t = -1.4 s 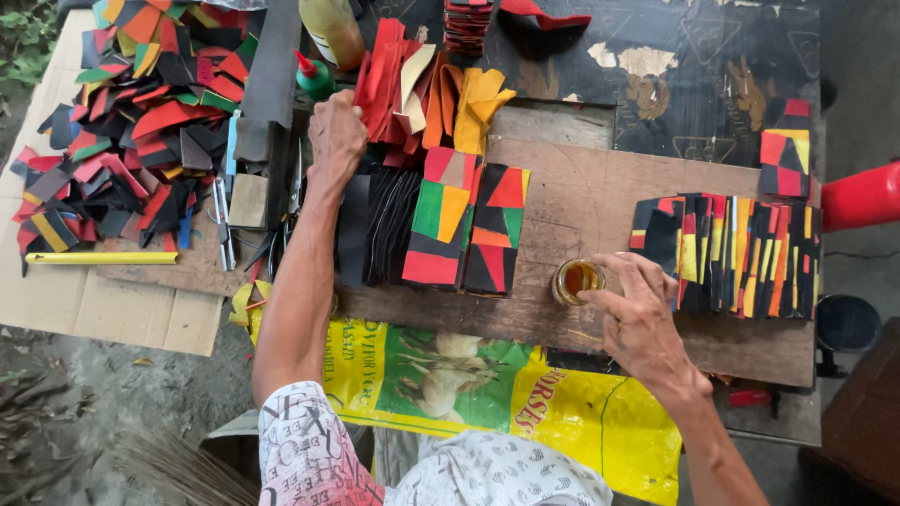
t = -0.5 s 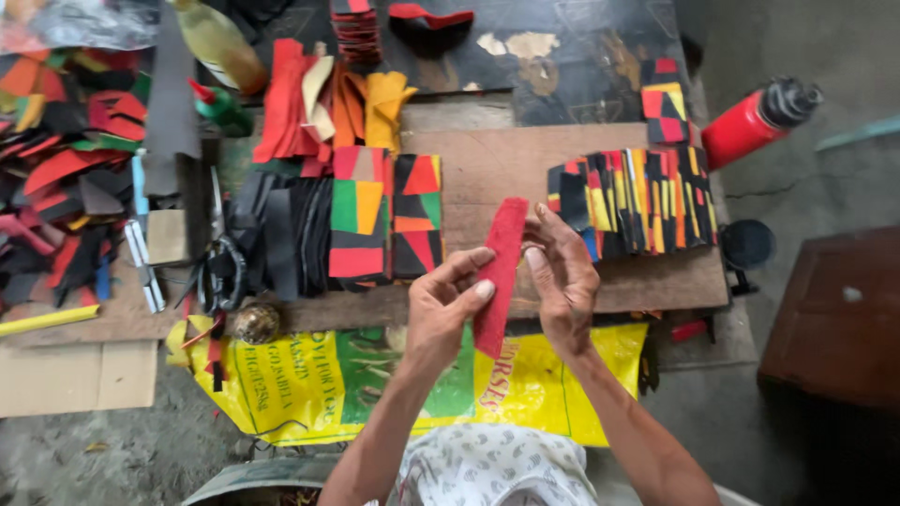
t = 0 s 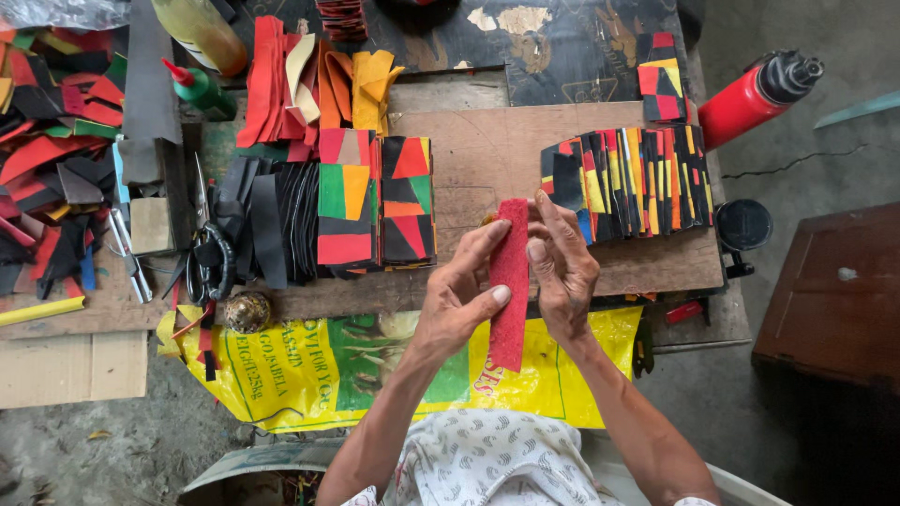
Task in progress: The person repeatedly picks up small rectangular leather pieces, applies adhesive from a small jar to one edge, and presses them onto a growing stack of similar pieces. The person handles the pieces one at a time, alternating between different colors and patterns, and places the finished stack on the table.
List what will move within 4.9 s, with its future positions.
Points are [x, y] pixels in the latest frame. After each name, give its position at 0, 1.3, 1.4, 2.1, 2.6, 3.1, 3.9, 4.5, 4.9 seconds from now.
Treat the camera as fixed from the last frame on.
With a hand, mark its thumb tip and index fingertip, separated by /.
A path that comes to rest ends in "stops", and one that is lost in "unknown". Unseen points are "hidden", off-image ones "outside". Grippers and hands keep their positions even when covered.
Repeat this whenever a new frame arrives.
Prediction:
red leather strip: [509, 284] [494, 272] [497, 277] [491, 265] [450, 236] [458, 231] [474, 231] [450, 200] [454, 206]
left hand: [508, 293]/[504, 226] [495, 278]/[487, 212] [497, 285]/[492, 217] [491, 275]/[485, 209] [452, 249]/[442, 206] [464, 268]/[453, 209] [480, 269]/[468, 203] [473, 254]/[442, 176] [476, 260]/[442, 179]
right hand: [531, 244]/[541, 196] [524, 265]/[515, 230] [529, 252]/[519, 215] [518, 253]/[511, 215] [521, 264]/[506, 249] [516, 257]/[506, 241] [502, 266]/[493, 216] [494, 280]/[485, 242] [485, 279]/[484, 245]

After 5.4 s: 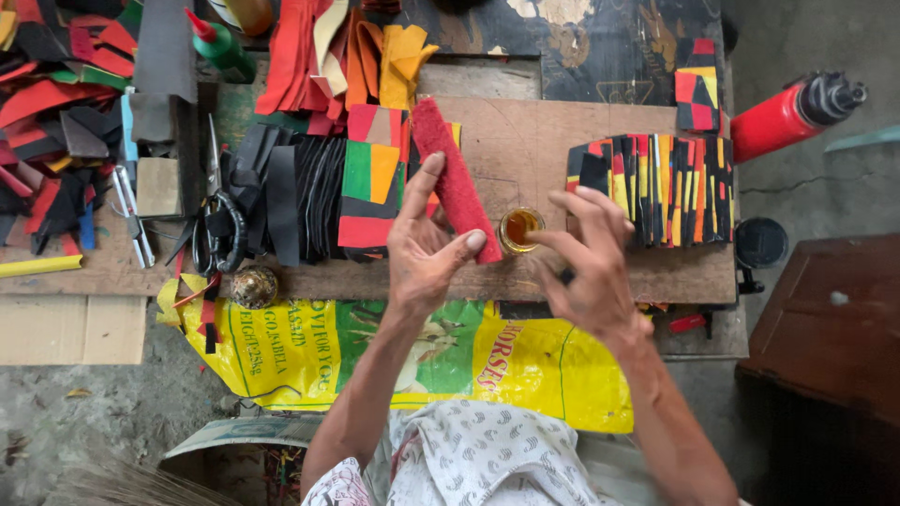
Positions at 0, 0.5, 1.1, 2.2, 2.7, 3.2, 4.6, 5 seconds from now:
red leather strip: [456, 181] [471, 196] [487, 197] [457, 177] [461, 174] [475, 182] [516, 254] [521, 265]
left hand: [483, 239]/[439, 159] [486, 254]/[459, 170] [502, 255]/[478, 167] [488, 233]/[441, 152] [492, 233]/[444, 145] [501, 244]/[460, 152] [504, 275]/[522, 225] [509, 281]/[527, 233]
right hand: [534, 265]/[536, 247] [543, 258]/[532, 241] [522, 253]/[508, 202] [535, 269]/[508, 246] [527, 287]/[517, 229] [517, 275]/[506, 218] [592, 226]/[582, 181] [598, 239]/[584, 197]

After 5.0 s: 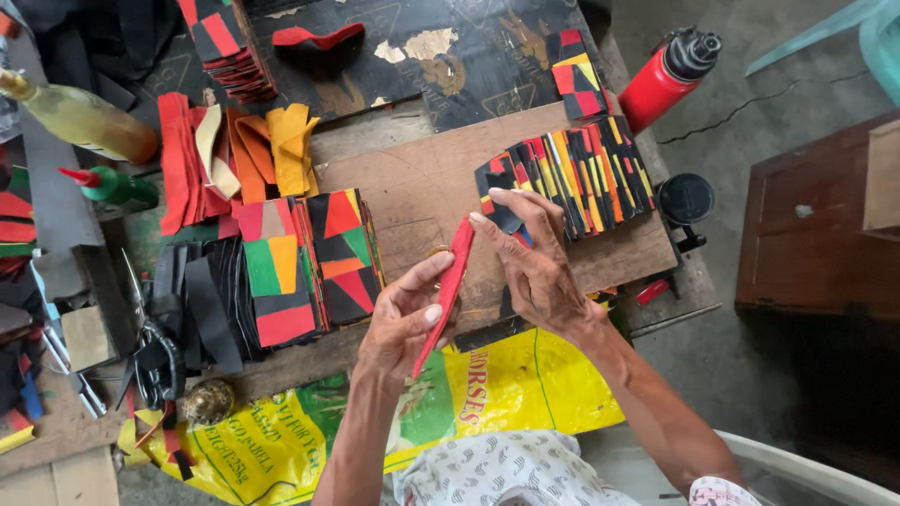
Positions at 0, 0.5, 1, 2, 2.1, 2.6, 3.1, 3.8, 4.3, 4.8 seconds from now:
red leather strip: [447, 292] [437, 262] [347, 275] [529, 94] [555, 62] [593, 71] [598, 64] [598, 70] [577, 67] [577, 67]
left hand: [436, 314]/[448, 258] [435, 277]/[427, 234] [356, 306]/[330, 263] [522, 114]/[516, 70] [550, 80]/[543, 41] [590, 81]/[577, 52] [596, 76]/[583, 48] [590, 77]/[586, 51] [511, 41]/outside [416, 172]/[416, 150]
right hand: [509, 248]/[476, 217] [531, 226]/[540, 171] [488, 254]/[461, 236] [614, 165]/[623, 112] [646, 145]/[662, 89] [641, 111]/[655, 55] [629, 106]/[638, 46] [619, 105]/[647, 49] [606, 99]/[614, 49] [493, 263]/[458, 246]

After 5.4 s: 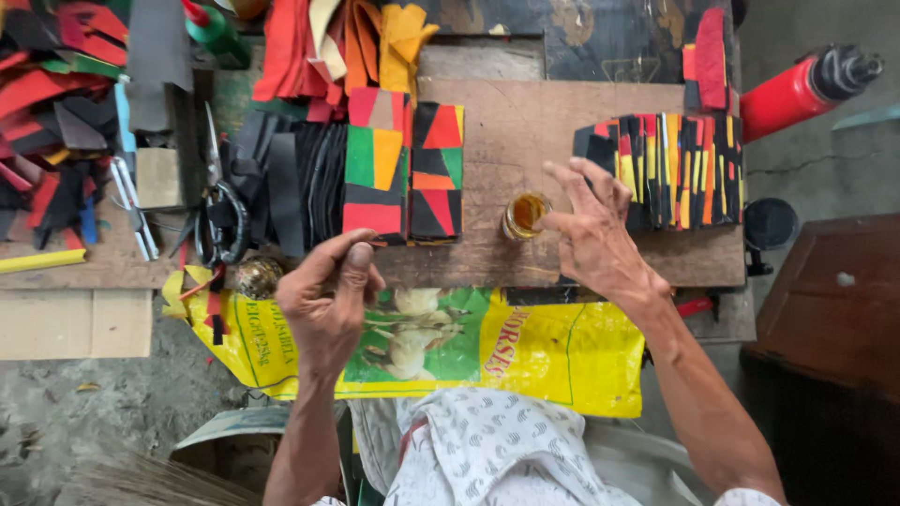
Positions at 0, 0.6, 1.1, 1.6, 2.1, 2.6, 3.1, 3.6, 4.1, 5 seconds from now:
folded patchwork leather piece: [437, 170] [437, 170] [437, 170] [443, 169] [463, 244] [500, 272] [488, 272] [473, 263] [465, 246] [473, 255]
left hand: [366, 249]/[372, 235] [434, 246]/[431, 210] [428, 238]/[433, 216] [436, 238]/[437, 222] [436, 197]/[422, 176] [516, 261]/[500, 196] [500, 260]/[482, 197] [479, 247]/[456, 185] [468, 235]/[462, 209] [481, 266]/[475, 211]
right hand: [569, 242]/[545, 228] [567, 245]/[537, 234] [567, 245]/[545, 236] [569, 246]/[539, 235] [566, 230]/[554, 208] [539, 241]/[544, 194] [523, 247]/[516, 198] [501, 268]/[490, 227] [527, 265]/[505, 236] [507, 267]/[491, 212]

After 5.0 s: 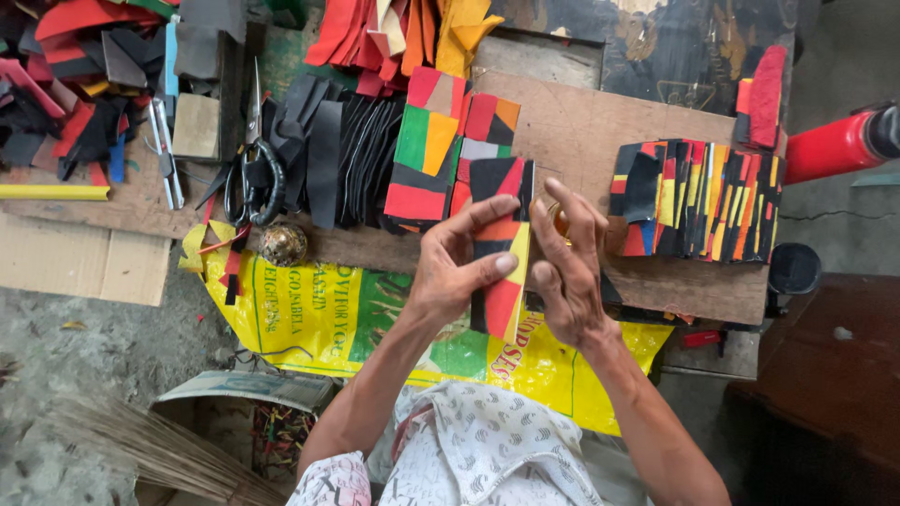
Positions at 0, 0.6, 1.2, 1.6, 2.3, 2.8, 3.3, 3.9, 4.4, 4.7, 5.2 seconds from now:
folded patchwork leather piece: [499, 247] [509, 258] [515, 210] [497, 186] [473, 181] [466, 173] [481, 191] [509, 224] [610, 176] [729, 124] [795, 90]
left hand: [512, 260]/[512, 203] [522, 277]/[525, 218] [519, 249]/[513, 199] [514, 246]/[502, 182] [499, 237]/[487, 174] [495, 230]/[480, 167] [495, 230]/[489, 190] [495, 231]/[512, 235] [555, 182]/[592, 200] [658, 129]/[717, 150] [729, 80]/[776, 112]
right hand: [542, 265]/[532, 207] [555, 238]/[555, 178] [590, 256]/[578, 239] [557, 261]/[551, 225] [523, 268]/[516, 218] [548, 269]/[533, 223] [562, 291]/[543, 253] [644, 224]/[672, 172] [732, 246]/[794, 208] [806, 236]/[867, 207] [840, 193]/[896, 171]

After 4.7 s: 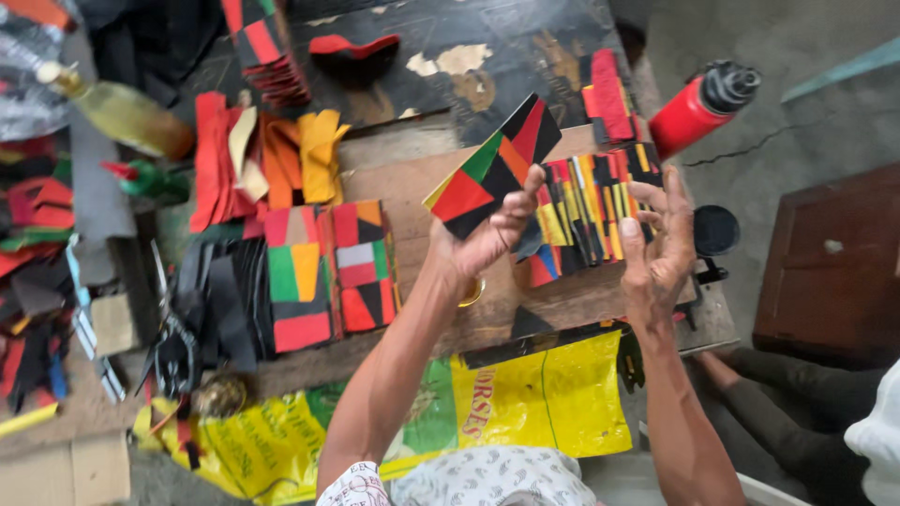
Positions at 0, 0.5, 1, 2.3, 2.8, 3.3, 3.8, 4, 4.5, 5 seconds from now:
folded patchwork leather piece: [492, 166] [564, 91] [577, 63] [615, 84] [582, 89] stops
black leather strip: [231, 312] [231, 312] [231, 312] [231, 312] [231, 312] [231, 312] [231, 312] [231, 312] [184, 350] [431, 343]
left hand: [473, 172]/[532, 167] [532, 92]/[585, 101] [544, 74]/[594, 82] [601, 110]/[591, 81] [582, 87]/[569, 76] [281, 113]/[274, 101] [189, 335]/[165, 330] [206, 363]/[180, 365] [139, 410]/[145, 379] [393, 327]/[378, 301]
right hand: [628, 220]/[672, 170] [656, 160]/[698, 118] [660, 140]/[702, 98] [649, 125]/[675, 80] [631, 145]/[654, 97] [465, 308]/[432, 300] [464, 304]/[437, 300] [461, 305]/[436, 302] [461, 295]/[438, 298] [445, 311]/[437, 273]

